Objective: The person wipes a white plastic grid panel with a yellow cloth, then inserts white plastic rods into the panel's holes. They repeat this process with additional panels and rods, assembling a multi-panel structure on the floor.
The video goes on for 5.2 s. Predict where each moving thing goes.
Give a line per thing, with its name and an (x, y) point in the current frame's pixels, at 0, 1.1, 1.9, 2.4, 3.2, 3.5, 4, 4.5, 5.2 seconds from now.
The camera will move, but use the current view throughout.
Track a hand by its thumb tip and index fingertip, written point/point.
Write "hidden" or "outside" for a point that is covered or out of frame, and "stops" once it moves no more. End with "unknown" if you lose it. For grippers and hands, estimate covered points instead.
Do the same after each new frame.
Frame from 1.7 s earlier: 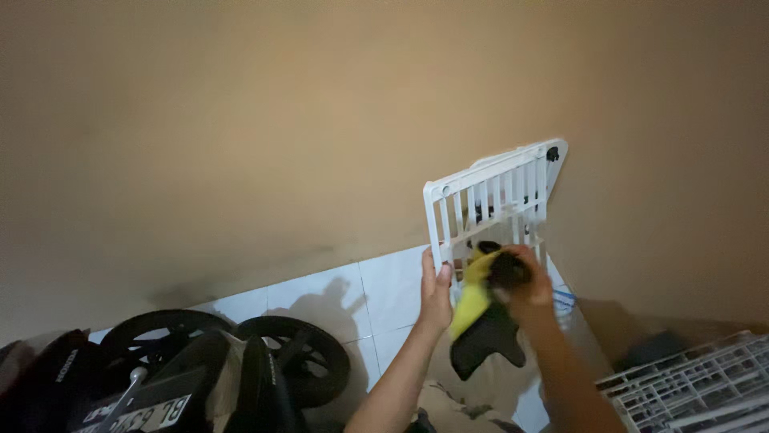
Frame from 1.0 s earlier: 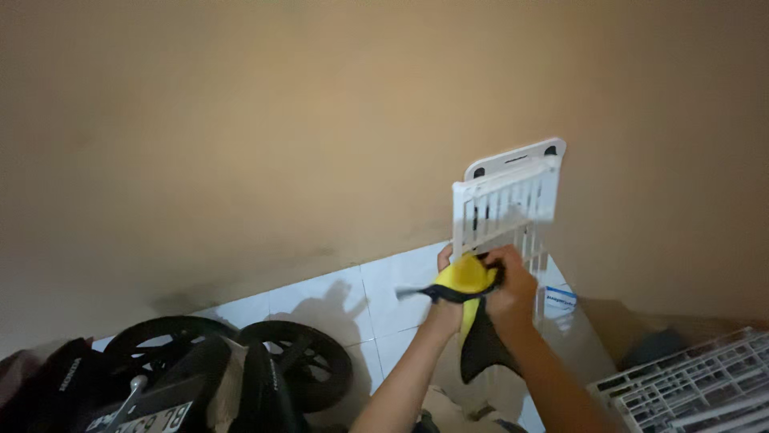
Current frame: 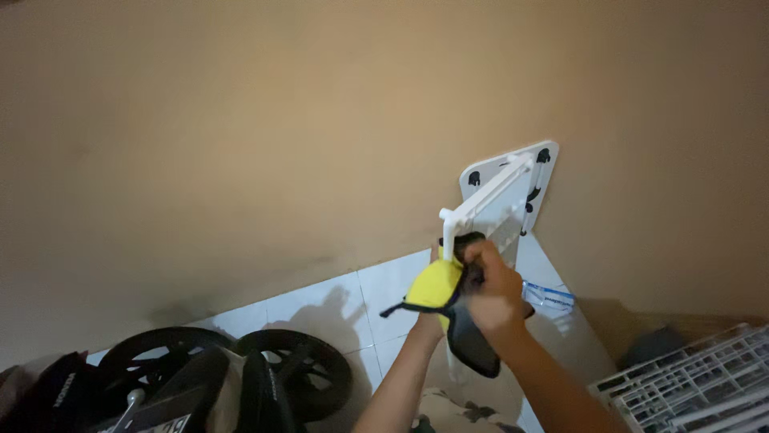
white plastic grid panel: (487, 235) (481, 236) (489, 238) (464, 235) (447, 225) (461, 240) (462, 247) (457, 246) (460, 256)
yellow and gray cloth: (454, 301) (459, 283) (474, 278) (476, 271) (482, 264) (481, 252) (492, 264) (481, 258) (538, 248)
left hand: (460, 266)/(462, 244) (462, 290)/(445, 254) (456, 293)/(457, 273) (436, 293)/(442, 268) (417, 292)/(415, 258) (438, 299)/(448, 277) (432, 299)/(442, 278) (424, 290)/(434, 273) (419, 296)/(432, 273)
right hand: (470, 277)/(473, 259) (480, 253)/(487, 235) (490, 240)/(506, 223) (510, 226)/(512, 232) (504, 230)/(512, 231) (490, 216)/(501, 214) (519, 223)/(528, 225) (503, 233)/(505, 224) (570, 209)/(586, 199)

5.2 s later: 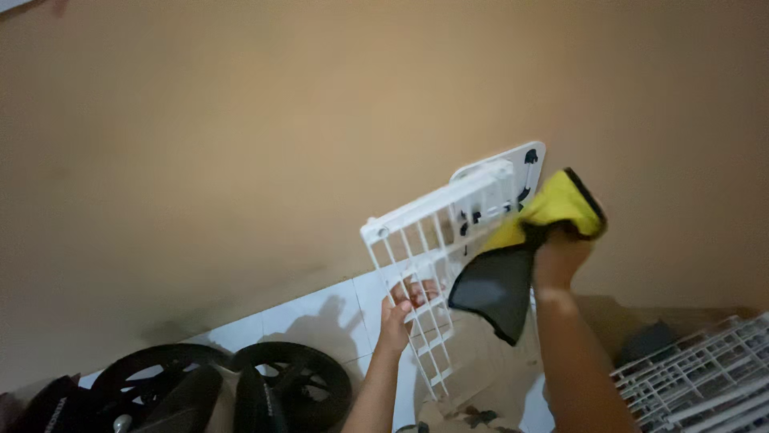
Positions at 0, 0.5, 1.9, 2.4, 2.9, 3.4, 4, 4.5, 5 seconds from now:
white plastic grid panel: (447, 259) (450, 281) (479, 270) (540, 287) (598, 349) (656, 402) (613, 371) (567, 283) (584, 298)
yellow and gray cloth: (523, 247) (505, 268) (541, 252) (576, 340) outside outside stops
left hand: (409, 302)/(421, 278) (403, 305)/(417, 276) (438, 289)/(446, 264) (491, 284)/(497, 248) (544, 307)/(566, 281) (603, 343)/(620, 316) (545, 367)/(562, 336) (518, 285)/(524, 267) (536, 290)/(549, 277)
right hand: (552, 206)/(566, 196) (518, 216)/(516, 207) (575, 239)/(587, 228) (540, 344)/(560, 341) outside outside (764, 391)/(726, 397) (646, 377)/(697, 389) (703, 412)/(703, 419)

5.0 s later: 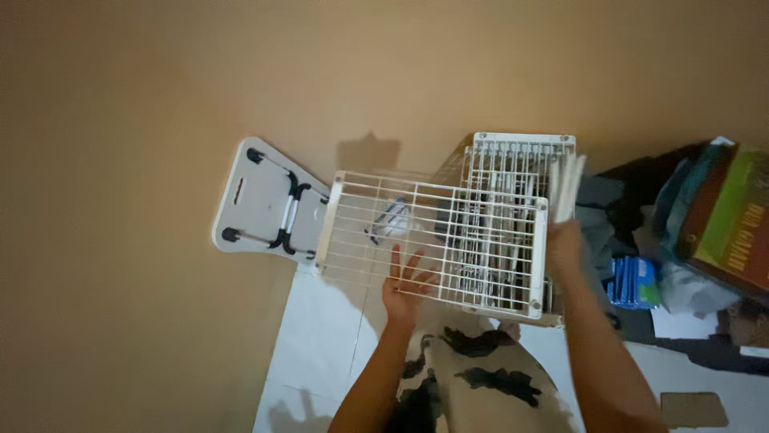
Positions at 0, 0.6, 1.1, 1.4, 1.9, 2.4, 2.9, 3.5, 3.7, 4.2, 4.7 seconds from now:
white plastic grid panel: (433, 243) (516, 227) (538, 248) (538, 248) (538, 248) (538, 248) (538, 248) (536, 254) (536, 259) (537, 242) (537, 242)
white plastic rod: hidden hidden hidden hidden hidden (484, 171) (456, 154) (433, 168) (441, 171) (438, 157) (438, 157)
white plastic rod: hidden hidden hidden hidden hidden (488, 203) (465, 179) (422, 212) (427, 213) (508, 255) (495, 281)
white plastic rod: hidden hidden hidden hidden hidden (385, 215) (419, 218) (433, 211) (435, 211) (422, 221) (431, 245)
white plastic rod: hidden hidden hidden hidden hidden (392, 228) (416, 231) (427, 219) (430, 219) (417, 228) (427, 248)
left hand: (399, 276)/(398, 247) (489, 262)/(494, 240) (508, 286)/(508, 312) (541, 250)/(522, 242) (485, 231)/(495, 234) (403, 218)/(401, 219) (434, 228)/(433, 233) (441, 226)/(443, 230) (442, 226)/(446, 228) (423, 233)/(427, 250) (431, 258)/(430, 270)
right hand: (559, 228)/(563, 229) (667, 203)/(667, 197) (565, 224)/(558, 229) (530, 244)/(522, 250) (506, 246)/(500, 257) (468, 215)/(464, 229) (455, 197)/(457, 200) (446, 216)/(443, 206) (447, 218)/(447, 211) (458, 245)/(453, 249) (453, 275)/(459, 280)

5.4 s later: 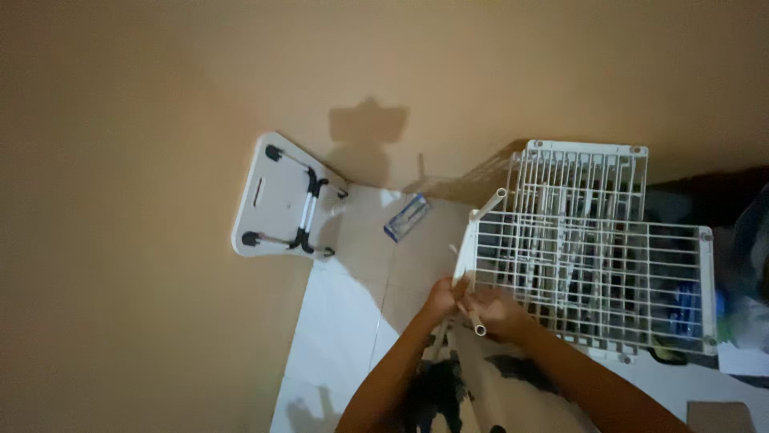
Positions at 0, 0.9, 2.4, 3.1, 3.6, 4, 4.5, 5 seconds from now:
white plastic grid panel: (589, 283) (589, 283) (589, 283) (611, 226) (569, 208) (575, 210) (580, 215) (569, 223)
white plastic rod: (472, 318) hidden (732, 204) stops
white plastic rod: (464, 262) hidden outside outside stops
white plastic rod: (459, 265) (704, 219) (646, 178) (711, 258) (749, 262) (726, 270) (706, 280) (663, 270)
left hand: (468, 277)/(467, 297) (719, 268)/(693, 242) (676, 194)/(649, 198) (753, 241)/outside (671, 265)/(690, 224) (682, 264)/(689, 234) (678, 269)/(690, 242) (672, 265)/(682, 235)
right hand: (469, 315)/(468, 308) (690, 236)/(674, 218) (745, 179)/(753, 177) (737, 253)/(728, 238) outside outside (745, 255)/(749, 261) (714, 268)/(746, 239)

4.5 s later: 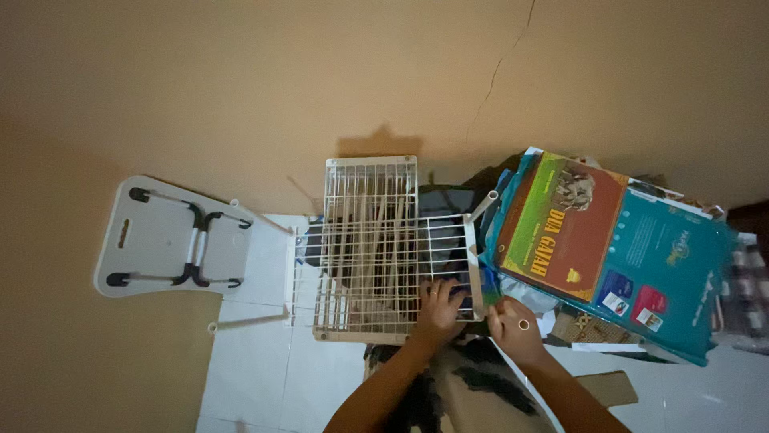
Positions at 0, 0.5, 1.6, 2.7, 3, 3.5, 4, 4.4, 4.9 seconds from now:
white plastic grid panel: (384, 273) (365, 284) (294, 418) (299, 372) stops
white plastic rod: (505, 320) (472, 314) (312, 362) (312, 362) (312, 362) (312, 362) (312, 362) hidden hidden
white plastic grid panel: (369, 247) (369, 247) (369, 247) (369, 247) (369, 247) (355, 275) (359, 267) (251, 314) outside
left hand: (461, 318)/(464, 292) (449, 316)/(450, 289) outside (326, 402)/(331, 400) (308, 387)/(309, 382) (311, 329)/(301, 323) (300, 330)/(298, 324) outside outside
right hand: (491, 305)/(497, 309) (470, 319)/(490, 290) (312, 395)/(312, 374) (334, 382)/(339, 378) (303, 378)/(301, 374) (381, 283)/(382, 270) (400, 264)/(405, 261) (314, 305)/(317, 300) outside/(246, 416)

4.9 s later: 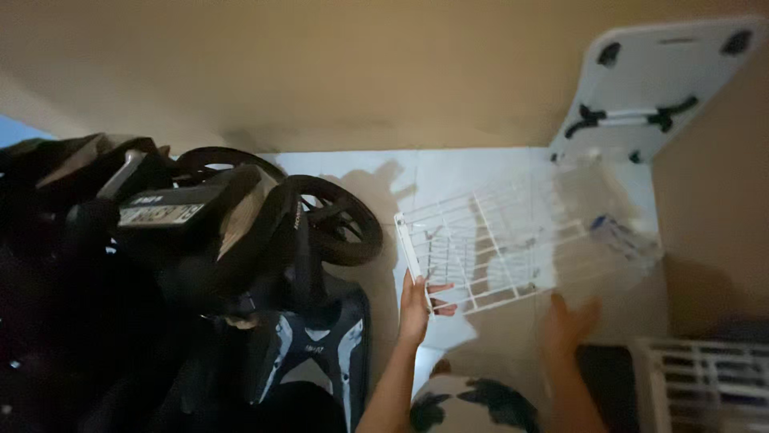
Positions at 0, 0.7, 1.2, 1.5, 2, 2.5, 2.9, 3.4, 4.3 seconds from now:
white plastic rod: hidden hidden (402, 229) (414, 218) (412, 220) (412, 225) stops
white plastic rod: hidden hidden hidden hidden hidden hidden (410, 279) (414, 276) (421, 266)
white plastic grid panel: (511, 241) (484, 233) (471, 243) (477, 245) (478, 247) (480, 244) (477, 246) (479, 241) (474, 253)
left hand: (420, 273)/(418, 257) (414, 258)/(413, 246) (399, 234)/(400, 229) (419, 225)/(419, 216) (416, 222)/(416, 214) (412, 241)/(414, 235) (415, 277)/(413, 268) (417, 273)/(415, 266) (514, 290)/(517, 282)
right hand: (548, 275)/(571, 265) (400, 217)/(406, 211) (409, 201)/(426, 210) (408, 208)/(422, 217) (406, 210)/(421, 220) (409, 208)/(415, 203) (415, 265)/(425, 258) (415, 267)/(429, 265) (557, 280)/(561, 277)

